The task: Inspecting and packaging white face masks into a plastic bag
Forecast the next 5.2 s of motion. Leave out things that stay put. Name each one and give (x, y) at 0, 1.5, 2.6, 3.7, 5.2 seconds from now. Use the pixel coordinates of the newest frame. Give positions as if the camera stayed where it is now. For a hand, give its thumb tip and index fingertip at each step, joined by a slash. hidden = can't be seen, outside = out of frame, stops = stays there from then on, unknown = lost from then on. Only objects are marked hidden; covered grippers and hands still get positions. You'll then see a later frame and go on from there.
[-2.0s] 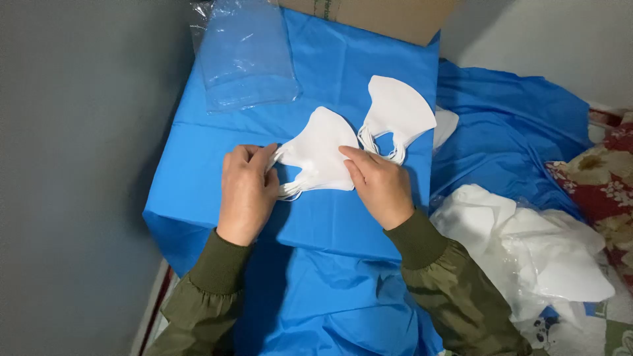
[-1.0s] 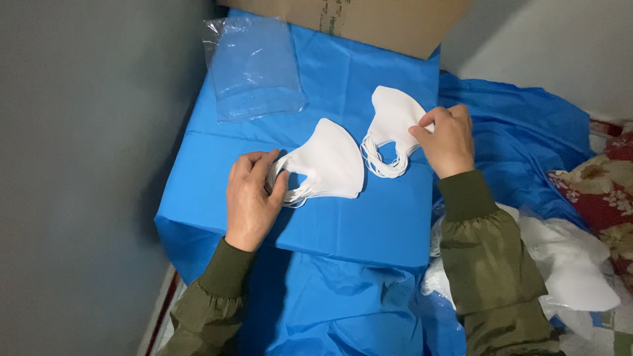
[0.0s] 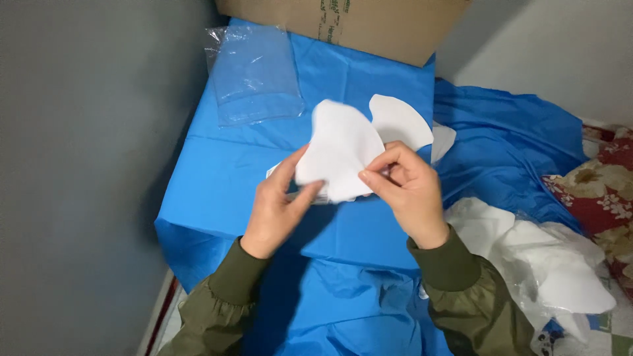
white face mask: (341, 150) (327, 165) (327, 165) hidden hidden
white face mask: (403, 121) (403, 121) (390, 121) (335, 152) (328, 163)
left hand: (320, 185)/(310, 145) (282, 174)/(274, 155) (279, 172)/(275, 154) (278, 165)/(278, 141) (280, 172)/(274, 155)
right hand: (362, 173)/(371, 171) (384, 150)/(385, 133) (402, 134)/(409, 133) (358, 163)/(356, 150) (407, 136)/(420, 126)

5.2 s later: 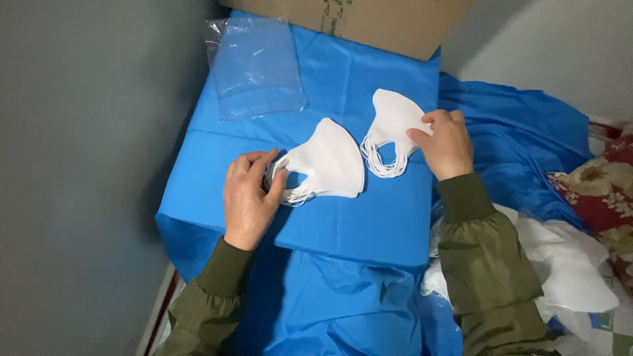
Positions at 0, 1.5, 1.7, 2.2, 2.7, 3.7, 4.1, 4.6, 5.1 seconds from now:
white face mask: (397, 118) (346, 145) (337, 150) (327, 157) (330, 159) (330, 159) (330, 159) hidden hidden
white face mask: hidden (403, 119) (403, 119) (403, 119) (403, 119) (396, 119) (393, 130) (350, 146) (330, 154)
left hand: (282, 169)/(276, 151) (289, 161)/(290, 140) (285, 163)/(287, 143) (288, 169)/(276, 147) (288, 169)/(280, 150) (289, 168)/(278, 151) (295, 168)/(280, 144) (295, 163)/(293, 138) (277, 166)/(277, 146)
right hand: (411, 132)/(424, 123) (372, 161)/(368, 154) (365, 161)/(358, 151) (352, 169)/(345, 157) (383, 148)/(381, 135) (410, 130)/(415, 130) (409, 135)/(419, 131) (367, 162)/(369, 150) (354, 165)/(350, 149)

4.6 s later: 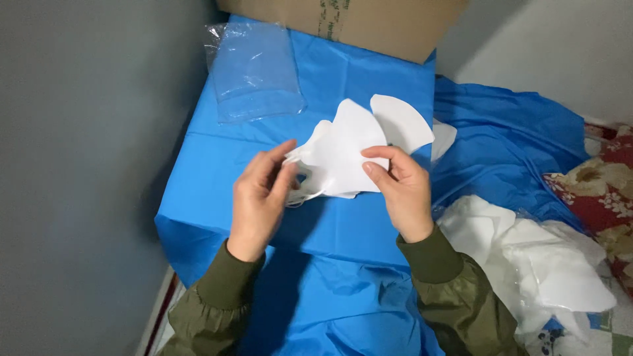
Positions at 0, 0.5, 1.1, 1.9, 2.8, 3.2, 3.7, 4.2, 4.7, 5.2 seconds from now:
white face mask: (347, 149) (328, 157) (325, 160) (329, 160) (329, 160) hidden hidden hidden hidden hidden
white face mask: (403, 122) (403, 122) (403, 122) (394, 122) (397, 132) (351, 142) (328, 158) stops
left hand: (293, 166)/(291, 142) (276, 169)/(275, 150) (282, 172)/(275, 153) (279, 168)/(263, 145) (285, 172)/(271, 146) (308, 170)/(299, 138) (276, 165)/(279, 145) (279, 177)/(281, 157) (288, 169)/(274, 152) (284, 167)/(275, 152)
right hand: (364, 165)/(366, 153) (352, 168)/(348, 152) (359, 173)/(353, 157) (411, 134)/(422, 125) (422, 145)/(430, 142) (370, 161)/(377, 155) (356, 168)/(349, 155) (353, 172)/(344, 159) (414, 138)/(428, 120) (414, 137)/(420, 132)

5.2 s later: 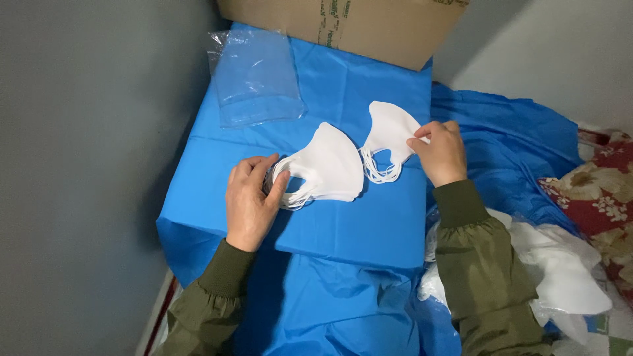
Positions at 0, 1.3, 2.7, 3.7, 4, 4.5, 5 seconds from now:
white face mask: (393, 127) (335, 155) (329, 163) (329, 163) hidden hidden hidden
white face mask: hidden (398, 130) (394, 129) (392, 145) (355, 150) (329, 160) (325, 164)
left hand: (285, 170)/(276, 156) (283, 164)/(282, 141) (280, 172)/(268, 150) (310, 186)/(296, 152) (322, 179)/(318, 149) (279, 166)/(281, 146) (275, 183)/(281, 163)
right hand: (412, 141)/(418, 137) (362, 170)/(356, 156) (408, 142)/(419, 130) (412, 165)/(422, 158) (375, 168)/(378, 150) (356, 174)/(352, 156) (350, 180)/(343, 164)

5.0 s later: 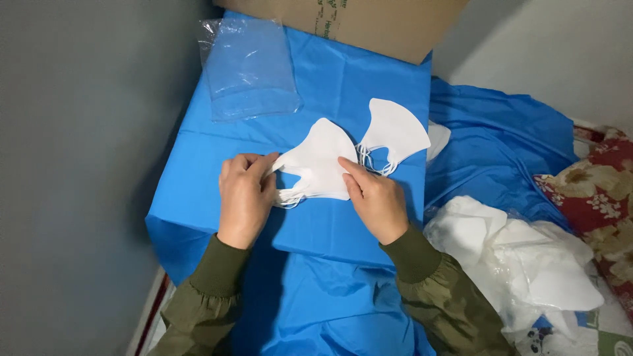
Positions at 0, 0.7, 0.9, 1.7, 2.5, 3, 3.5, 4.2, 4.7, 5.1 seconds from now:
white face mask: (396, 128) (396, 128) (392, 126) (399, 125) (341, 147) (326, 159) (319, 161) stops
left hand: (270, 179)/(276, 159) (263, 165)/(259, 147) (263, 165)/(261, 148) (266, 166)/(266, 149) (284, 164)/(281, 135) (284, 168)/(270, 145) (267, 180)/(271, 156) (271, 170)/(262, 149) stops
right hand: (347, 177)/(340, 160) (409, 138)/(421, 128) (410, 139)/(418, 134) (429, 133)/(433, 122) (376, 165)/(383, 138) (357, 170)/(369, 141) (337, 183)/(351, 152) (412, 144)/(425, 128) (409, 143)/(420, 140) (418, 149)/(424, 128)

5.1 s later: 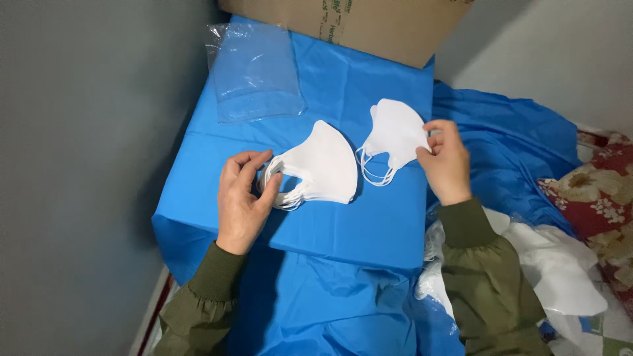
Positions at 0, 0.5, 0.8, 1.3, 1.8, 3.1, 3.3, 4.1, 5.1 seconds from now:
white face mask: (399, 131) (357, 141) (335, 152) (320, 162) (323, 162) (323, 162) (323, 162) hidden hidden
white face mask: hidden (398, 133) (398, 133) (398, 133) (398, 133) (398, 131) (400, 137) (319, 151) (316, 170)
left hand: (278, 173)/(270, 151) (321, 186)/(298, 125) (277, 165)/(273, 138) (273, 178)/(271, 156) (275, 169)/(262, 150) (275, 169)/(268, 152) (275, 169)/(270, 152) (276, 163)/(276, 135) (325, 155)/(300, 148)
right hand: (420, 151)/(427, 130) (385, 185)/(384, 143) (363, 169)/(356, 149) (346, 176)/(340, 160) (409, 138)/(425, 116) (424, 144)/(430, 130) (422, 151)/(428, 133) (364, 172)/(375, 139) (341, 189)/(361, 155)

